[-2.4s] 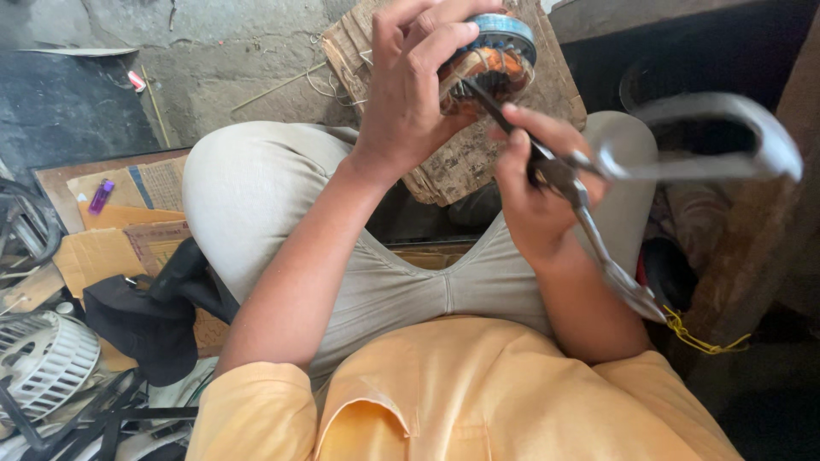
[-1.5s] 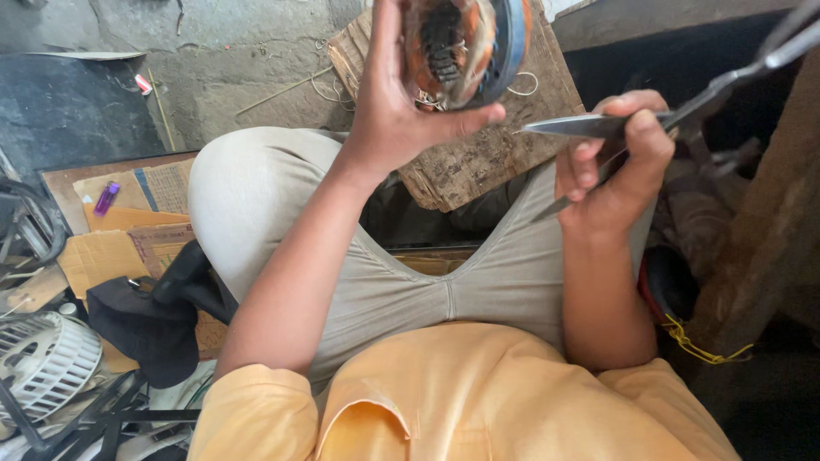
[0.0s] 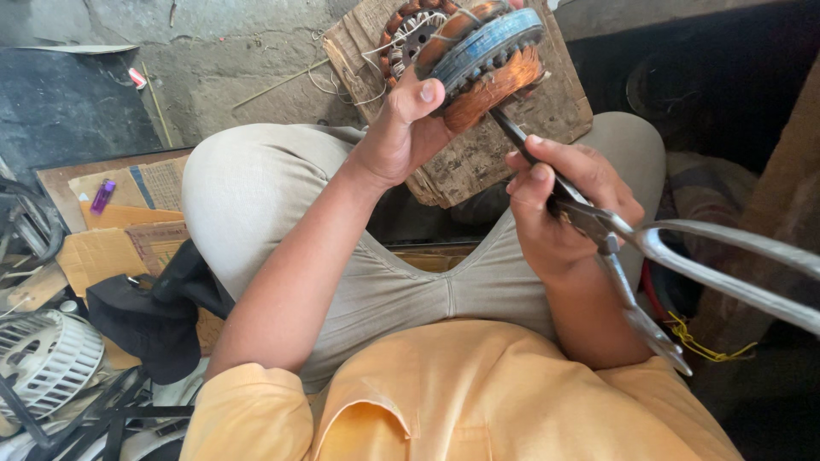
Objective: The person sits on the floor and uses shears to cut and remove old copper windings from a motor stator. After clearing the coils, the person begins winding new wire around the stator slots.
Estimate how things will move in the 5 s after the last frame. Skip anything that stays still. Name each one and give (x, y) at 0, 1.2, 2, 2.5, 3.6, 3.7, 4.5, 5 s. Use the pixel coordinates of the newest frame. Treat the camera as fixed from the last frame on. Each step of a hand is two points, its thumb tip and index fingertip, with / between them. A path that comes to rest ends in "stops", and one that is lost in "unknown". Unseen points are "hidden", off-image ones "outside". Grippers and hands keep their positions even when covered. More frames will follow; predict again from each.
blue motor stator with copper windings: (482, 61) (473, 47) (480, 50) (482, 45) (472, 40) (474, 43) stops
large metal shears: (584, 218) (600, 169) (642, 131) (603, 151) (608, 157) (606, 157) (613, 151) (567, 200)
left hand: (434, 91)/(479, 27) (437, 66)/(481, 26) (448, 54)/(495, 28) (446, 46)/(494, 36) (429, 45)/(477, 28) (432, 50)/(477, 31) (413, 55)/(470, 33) (429, 58)/(481, 30)
right hand: (540, 155)/(537, 139) (553, 127)/(550, 110) (587, 100)/(573, 94) (555, 113)/(551, 103) (564, 114)/(555, 106) (562, 115)/(553, 106) (563, 117)/(550, 104) (526, 144)/(523, 127)

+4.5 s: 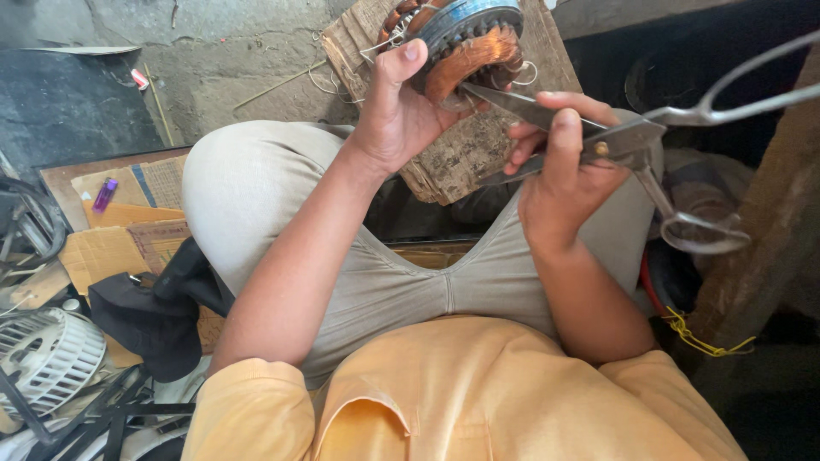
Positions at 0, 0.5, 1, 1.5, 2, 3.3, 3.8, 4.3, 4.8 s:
blue motor stator with copper windings: (468, 45) (474, 44) (475, 41) (466, 37) (406, 22) (457, 35) (462, 44) (470, 41) (453, 32)
large metal shears: (612, 146) (567, 194) (545, 186) (548, 179) (608, 118) (573, 181) (586, 176) (519, 203) (566, 204)
left hand: (414, 50)/(470, 29) (430, 53)/(482, 26) (437, 49)/(488, 28) (422, 44)/(481, 21) outside/(428, 4) (403, 57)/(454, 6) (411, 64)/(465, 11) (426, 55)/(467, 6) (406, 43)/(460, 2)
right hand: (563, 112)/(550, 99) (526, 138)/(523, 121) (508, 135)/(507, 116) (511, 125)/(512, 101) (568, 91)/(548, 77) (530, 133)/(526, 112) (537, 136)/(531, 119) (485, 147)/(486, 126) (529, 152)/(525, 132)

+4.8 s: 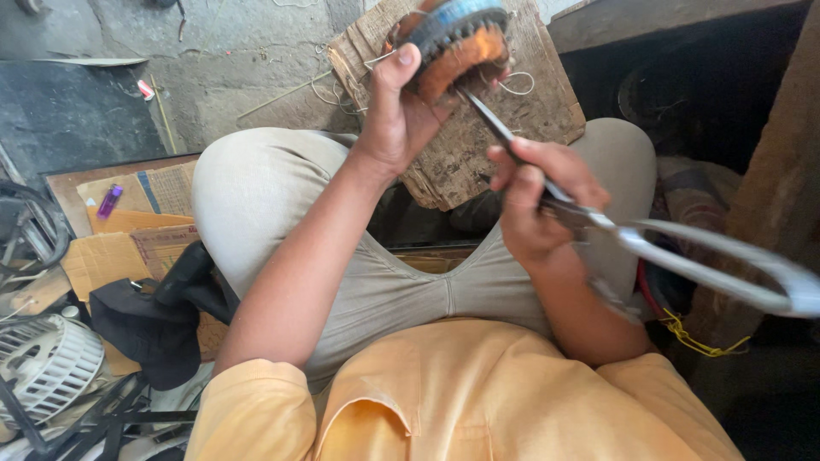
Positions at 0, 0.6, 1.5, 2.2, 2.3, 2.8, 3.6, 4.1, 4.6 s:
blue motor stator with copper windings: (455, 42) (465, 55) (431, 38) (422, 30) (437, 36) (465, 43) (462, 40) (434, 41) (431, 68)
large metal shears: (564, 207) (560, 200) (613, 168) (620, 171) (610, 184) (565, 154) (522, 174) (579, 165) (606, 180)
left hand: (410, 52)/(462, 14) (421, 74)/(469, 18) (352, 16)/(461, 14) (349, 16)/(442, 8) (376, 28)/(455, 11) (427, 61)/(460, 9) (429, 60)/(467, 10) (376, 44)/(455, 14) (343, 63)/(470, 28)
right hand: (528, 157)/(524, 138) (517, 148)/(512, 128) (567, 134)/(552, 112) (583, 127)/(574, 107) (573, 136)/(566, 116) (535, 116)/(531, 90) (499, 129)/(499, 103) (538, 132)/(528, 110) (569, 163)/(543, 150)

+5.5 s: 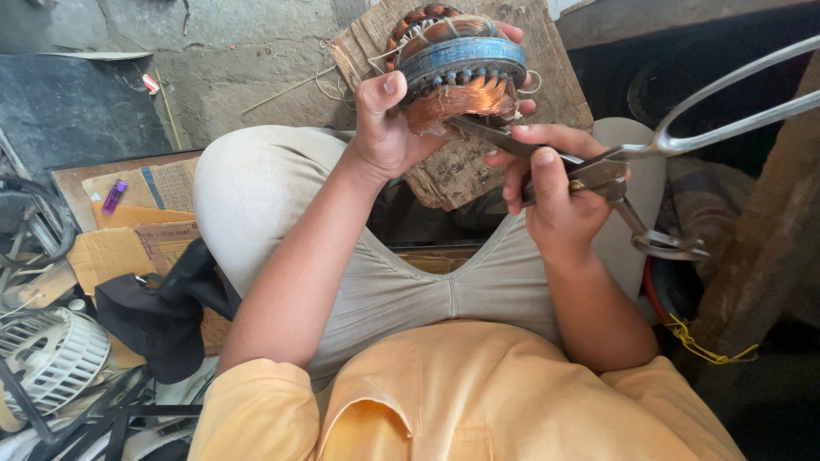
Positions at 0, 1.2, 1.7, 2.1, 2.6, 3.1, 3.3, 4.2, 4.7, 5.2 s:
blue motor stator with copper windings: (461, 73) (472, 40) (444, 29) (388, 16) (372, 14) (422, 18) (435, 21) (433, 19) (431, 17) (444, 21)
large metal shears: (592, 177) (589, 115) (595, 123) (547, 143) (577, 185) (561, 151) (558, 158) (563, 149) (565, 143) (582, 111)
left hand: (392, 81)/(485, 33) (423, 35)/(480, 24) (384, 7)/(454, 6) outside outside (361, 1)/outside (369, 4)/outside (413, 41)/outside (422, 40)/outside (392, 25)/(466, 7)
right hand: (545, 149)/(525, 135) (566, 92)/(540, 79) (561, 101)/(540, 83) (501, 115)/(494, 93) (523, 147)/(517, 121) (524, 121)/(517, 89) (523, 123)/(520, 88) (538, 117)/(532, 82) (542, 114)/(535, 79) (557, 93)/(534, 68)

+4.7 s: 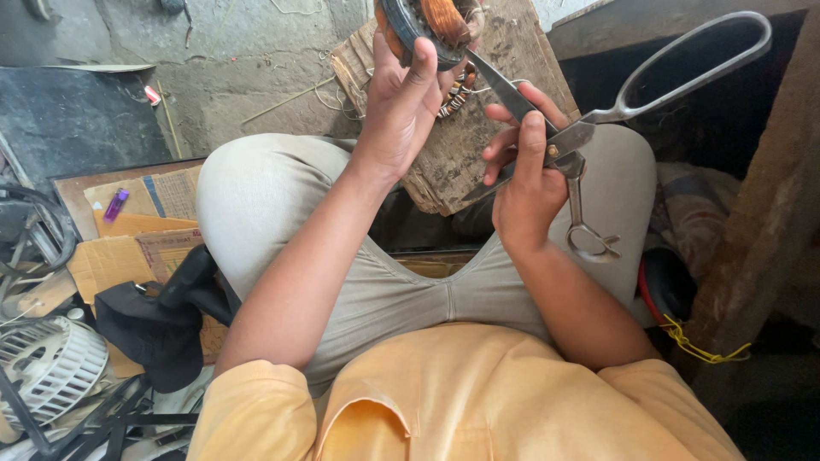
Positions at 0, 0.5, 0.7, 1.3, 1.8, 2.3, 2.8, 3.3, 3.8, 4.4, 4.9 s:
blue motor stator with copper windings: (429, 28) (441, 32) (450, 37) (446, 36) (448, 40) (444, 39) (452, 43) (438, 38) stops
large metal shears: (561, 147) (577, 117) (578, 111) (595, 131) (582, 127) (576, 128) (581, 125) (565, 134) (572, 124) (565, 133) (564, 131)
left hand: (420, 50)/(416, 5) (391, 36)/(463, 19) (400, 41)/(480, 28) (393, 36)/(477, 20) (423, 63)/(466, 18) (465, 85)/outside (454, 99)/(459, 14) (475, 99)/(400, 12) (485, 103)/(383, 14) (382, 61)/(387, 20) (466, 103)/(390, 32)
right hand: (538, 119)/(531, 87) (552, 99)/(530, 76) (544, 99)/(522, 85) (567, 109)/(547, 92) (557, 106)/(535, 88) (555, 105)/(534, 84) (552, 106)/(531, 89) (541, 113)/(521, 91) stops

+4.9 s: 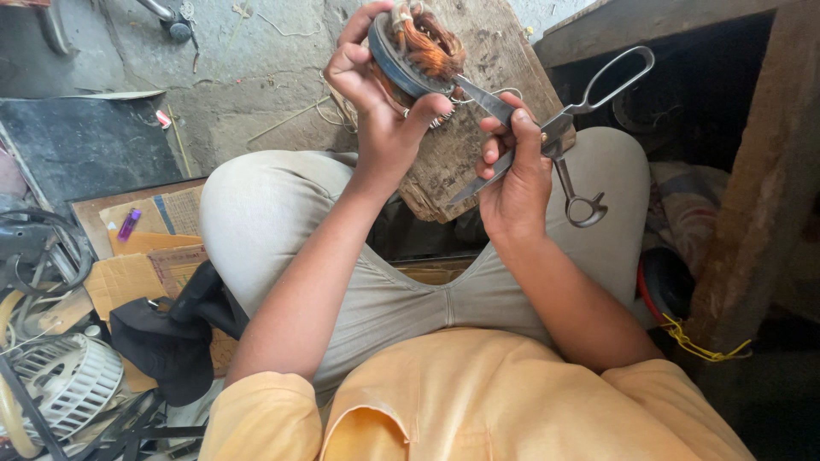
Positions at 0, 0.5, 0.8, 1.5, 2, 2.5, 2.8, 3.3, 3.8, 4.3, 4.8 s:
left hand: (446, 114)/(371, 51) (437, 115)/(367, 48) (404, 95)/(370, 39) (439, 107)/(372, 45) (473, 122)/(378, 67) (463, 103)/(372, 40) (405, 63)/(376, 23) (446, 102)/(379, 32) (465, 125)/(381, 45) (429, 104)/(374, 37) (457, 119)/(375, 43)

